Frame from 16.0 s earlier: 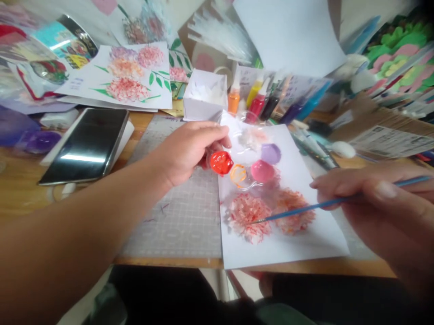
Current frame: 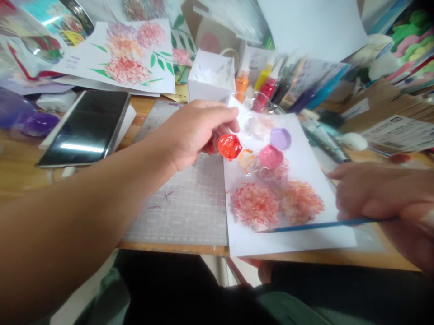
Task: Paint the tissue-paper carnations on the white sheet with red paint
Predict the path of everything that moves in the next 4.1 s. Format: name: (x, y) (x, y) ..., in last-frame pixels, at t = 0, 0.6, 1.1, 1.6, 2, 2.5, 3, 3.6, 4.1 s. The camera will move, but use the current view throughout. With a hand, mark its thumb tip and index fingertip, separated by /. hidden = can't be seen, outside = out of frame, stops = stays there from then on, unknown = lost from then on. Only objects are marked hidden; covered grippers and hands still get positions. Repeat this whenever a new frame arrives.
clear plastic paint palette: (253, 142) (254, 139) (251, 140) (252, 142) (252, 143) (252, 141) (251, 139) (248, 139) (246, 136)
thin blue paintbrush: hidden hidden hidden (360, 224) (365, 224) (371, 227) (381, 223) (409, 214) (418, 215)
left hand: (239, 114)/(235, 131) (240, 114)/(235, 131) (238, 117)/(234, 132) (238, 116)/(235, 132) (237, 117)/(235, 132) (235, 115)/(234, 129) (233, 114)/(233, 129) (228, 116)/(233, 127) (226, 115)/(234, 126)

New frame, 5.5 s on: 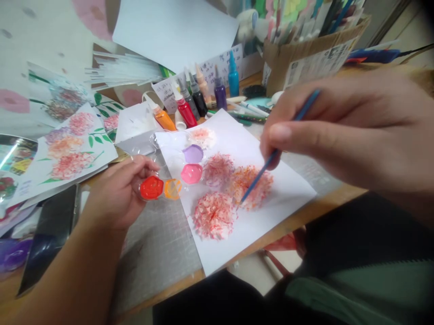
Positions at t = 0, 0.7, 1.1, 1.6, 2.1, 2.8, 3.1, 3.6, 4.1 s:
clear plastic paint palette: (172, 168) (172, 169) (172, 170) (179, 177) (178, 173) stops
thin blue paintbrush: (277, 152) (269, 146) (267, 153) (259, 125) (275, 141) (259, 167) (258, 175) (279, 158) (265, 164)
left hand: (147, 162)/(154, 166) (146, 162)/(154, 167) (147, 161)/(154, 169) (152, 163)/(158, 175) (151, 162)/(159, 173) stops
right hand: (255, 132)/(266, 157) (235, 116)/(258, 149) (248, 131)/(263, 158) (260, 108)/(258, 122) (274, 110)/(273, 128) (249, 154)/(260, 171) (249, 166)/(260, 180) (268, 147)/(271, 164) (255, 154)/(256, 165)

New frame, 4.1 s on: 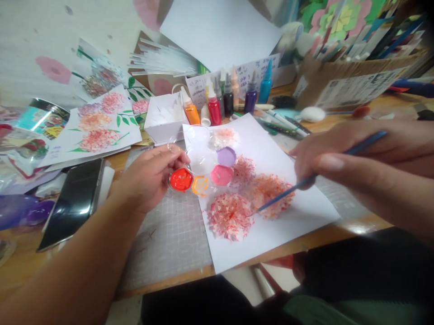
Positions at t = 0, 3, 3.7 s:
thin blue paintbrush: (315, 175) (316, 168) (306, 168)
right hand: (307, 163)/(302, 174) (313, 154)/(303, 159) (309, 152)/(301, 166)

